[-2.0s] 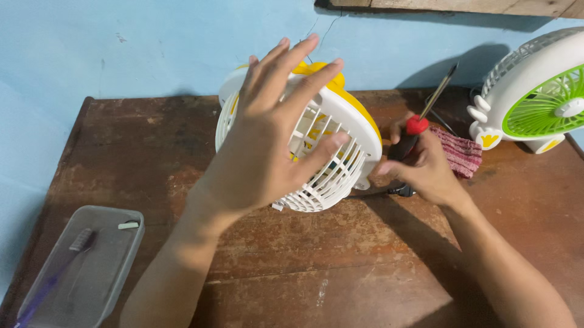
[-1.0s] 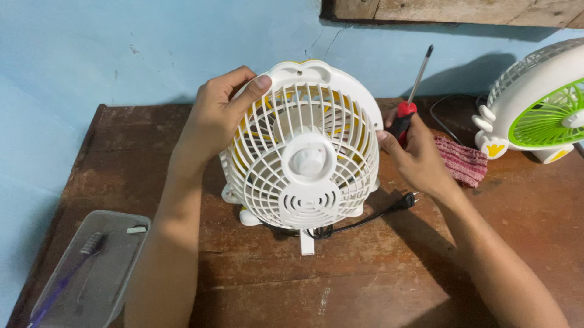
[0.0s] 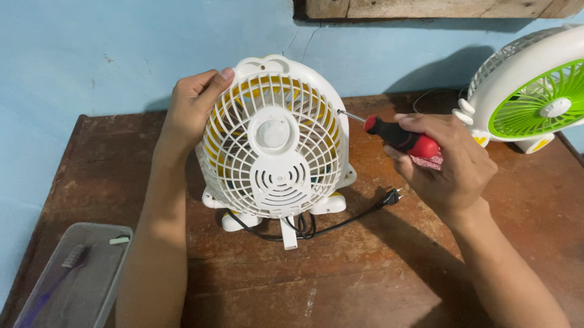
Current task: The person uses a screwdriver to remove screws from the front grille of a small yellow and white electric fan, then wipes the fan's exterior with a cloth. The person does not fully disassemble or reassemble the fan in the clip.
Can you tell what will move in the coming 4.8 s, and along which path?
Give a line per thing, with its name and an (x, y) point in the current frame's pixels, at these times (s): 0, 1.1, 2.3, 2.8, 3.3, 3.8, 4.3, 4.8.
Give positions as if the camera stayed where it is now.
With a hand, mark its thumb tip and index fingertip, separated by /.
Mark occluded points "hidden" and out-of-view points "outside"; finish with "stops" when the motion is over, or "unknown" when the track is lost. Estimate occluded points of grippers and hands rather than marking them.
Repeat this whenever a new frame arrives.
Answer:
yellow and white electric fan: (274, 144) (278, 140) (283, 143) (282, 143) (283, 143) (305, 151) (310, 157) (316, 152)
red and black screwdriver: (383, 129) (366, 125) (374, 125) (377, 127) (398, 130) (440, 90) (413, 94) (415, 94)
left hand: (227, 71)/(232, 101) (235, 70)/(234, 99) (242, 72)/(235, 95) (241, 73)/(236, 96) (242, 71)/(235, 99) (273, 98)/(273, 95) (277, 111)/(277, 108) (321, 156)/(298, 77)
right hand: (386, 141)/(410, 119) (393, 152)/(379, 122) (374, 134)/(406, 127) (374, 144)/(395, 120) (415, 138)/(433, 141) (414, 95)/(417, 98) (393, 108)/(383, 122) (385, 97)/(381, 110)

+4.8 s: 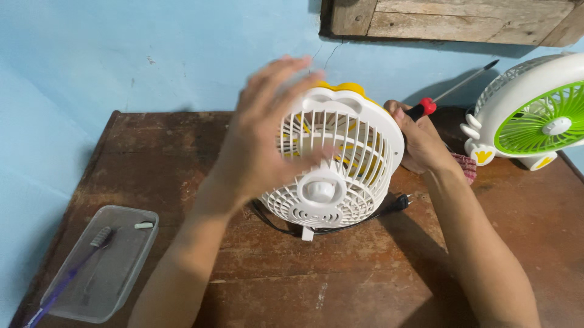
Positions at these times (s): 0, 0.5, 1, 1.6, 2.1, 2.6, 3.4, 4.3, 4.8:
yellow and white electric fan: (328, 157) (328, 156) (317, 143) (306, 134) (297, 132) (292, 119) (263, 140) (260, 137) (264, 135)
red and black screwdriver: (427, 107) (427, 102) (413, 90) (414, 65) (281, 86) (156, 128) (53, 244) (63, 240) (60, 239)
clear plastic container: (102, 262) (102, 262) (102, 262) (102, 262) (102, 262) (102, 262) (84, 264) (102, 246) (99, 244)
left hand: (336, 155)/(320, 81) (362, 184)/(363, 127) (267, 99)/(260, 69) (262, 94)/(261, 83) (238, 108)/(245, 94) (230, 152)/(234, 143) (238, 149)/(236, 143) (231, 149)/(231, 141) (233, 148)/(234, 141)
right hand: (398, 108)/(393, 121) (400, 101)/(389, 114) (395, 90)/(376, 98) (389, 66)/(389, 75) (277, 96)/(285, 87) (163, 142)/(158, 126) (70, 240)/(43, 240) (85, 238)/(61, 234) (71, 242)/(57, 232)

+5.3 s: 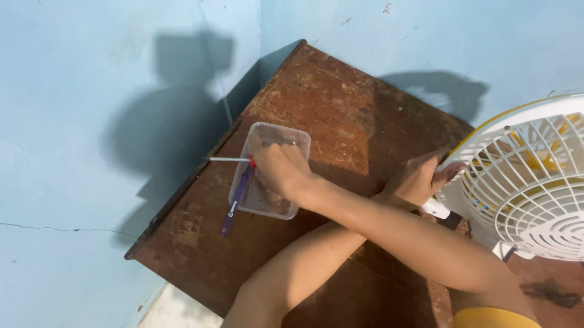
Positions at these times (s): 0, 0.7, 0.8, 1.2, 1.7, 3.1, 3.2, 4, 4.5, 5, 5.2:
yellow and white electric fan: (525, 180) (582, 196) outside outside (575, 232) (562, 227) (561, 227) (563, 244) (561, 244) (564, 241) (567, 239)
red and black screwdriver: (250, 161) (459, 183) (533, 186) outside (545, 143) (544, 131) (543, 131) (541, 151) (531, 156) (541, 144) outside
left hand: (463, 168)/(452, 162) (453, 180)/(453, 170) (463, 187)/(466, 175) (476, 199)/(472, 189) (484, 200)/(476, 192) (475, 200)/(458, 202) (475, 199)/(455, 203) (482, 210)/(475, 200) (480, 210)/(474, 201) (481, 210)/(474, 199) (483, 212)/(479, 200)
right hand: (265, 167)/(263, 150) (446, 196)/(439, 176) (512, 198)/(500, 176) outside (542, 163)/(540, 155) (528, 160)/(525, 142) (527, 160)/(528, 142) (531, 177)/(526, 163) (524, 182)/(525, 169) (530, 168)/(519, 157) (574, 141)/(578, 131)

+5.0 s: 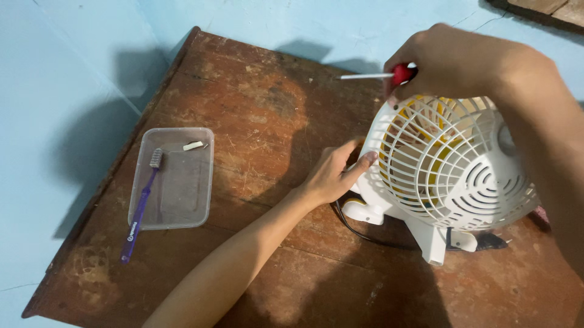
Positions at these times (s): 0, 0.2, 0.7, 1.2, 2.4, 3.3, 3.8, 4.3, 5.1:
yellow and white electric fan: (447, 164) (452, 161) (451, 147) (434, 163) (394, 177) stops
red and black screwdriver: (401, 74) (444, 33) outside (561, 102) (373, 113) (354, 125) (343, 133) (334, 141) (328, 134)
left hand: (374, 156)/(375, 146) (374, 157)/(377, 146) (369, 154)/(366, 152) (356, 156)/(356, 129) (330, 176)/(333, 169) (339, 198)/(318, 142) stops
right hand: (397, 102)/(389, 92) (430, 62)/(435, 51) (552, 100)/(543, 81) (516, 101)/(499, 93) (389, 134)/(381, 82) (352, 134)/(349, 91) (366, 131)/(350, 104) (354, 133)/(342, 126) (342, 128)/(338, 119)

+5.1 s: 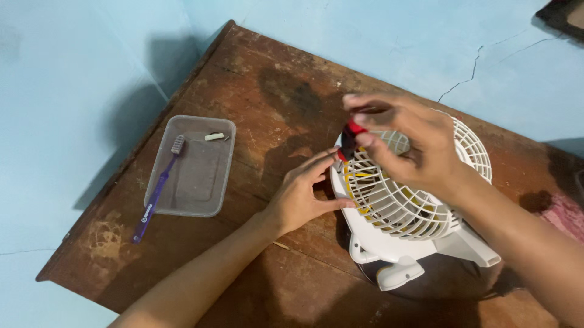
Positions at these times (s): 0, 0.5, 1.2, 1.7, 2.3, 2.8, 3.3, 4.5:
right hand: (365, 138)/(362, 128) (357, 142)/(364, 130) (367, 145)/(370, 145) (357, 142)/(368, 141) (355, 146)/(361, 138) (357, 139)/(357, 138) (359, 147)/(362, 140) (359, 140)/(375, 140)

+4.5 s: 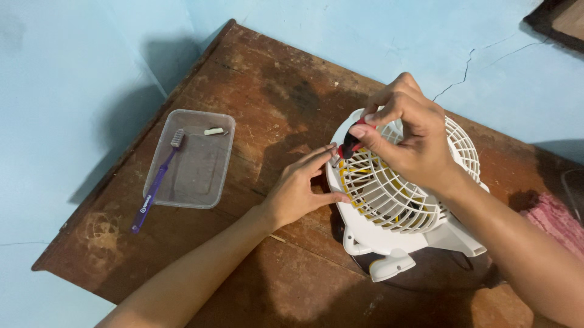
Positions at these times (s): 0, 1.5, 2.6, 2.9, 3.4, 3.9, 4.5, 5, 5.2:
yellow and white electric fan: (401, 187) (401, 187) (406, 178) (393, 145) (400, 141) (407, 138) (413, 145) (413, 146) (405, 142)
red and black screwdriver: (349, 144) (381, 164) (423, 160) (429, 180) (397, 220) (422, 225) (425, 227) (428, 235) (421, 231)
left hand: (348, 201)/(335, 146) (359, 211)/(345, 153) (359, 202)/(352, 148) (344, 191)/(321, 130) (333, 183)/(319, 136) (349, 199)/(330, 150) (354, 207)/(339, 163) (355, 208)/(337, 164) (351, 202)/(332, 158)
right hand: (356, 133)/(371, 133) (414, 179)/(399, 151) (437, 179)/(444, 140) (453, 216)/(463, 168) (409, 255)/(411, 212) (445, 252)/(418, 227) (431, 248)/(430, 217) (430, 250)/(450, 235) (428, 250)/(443, 232)

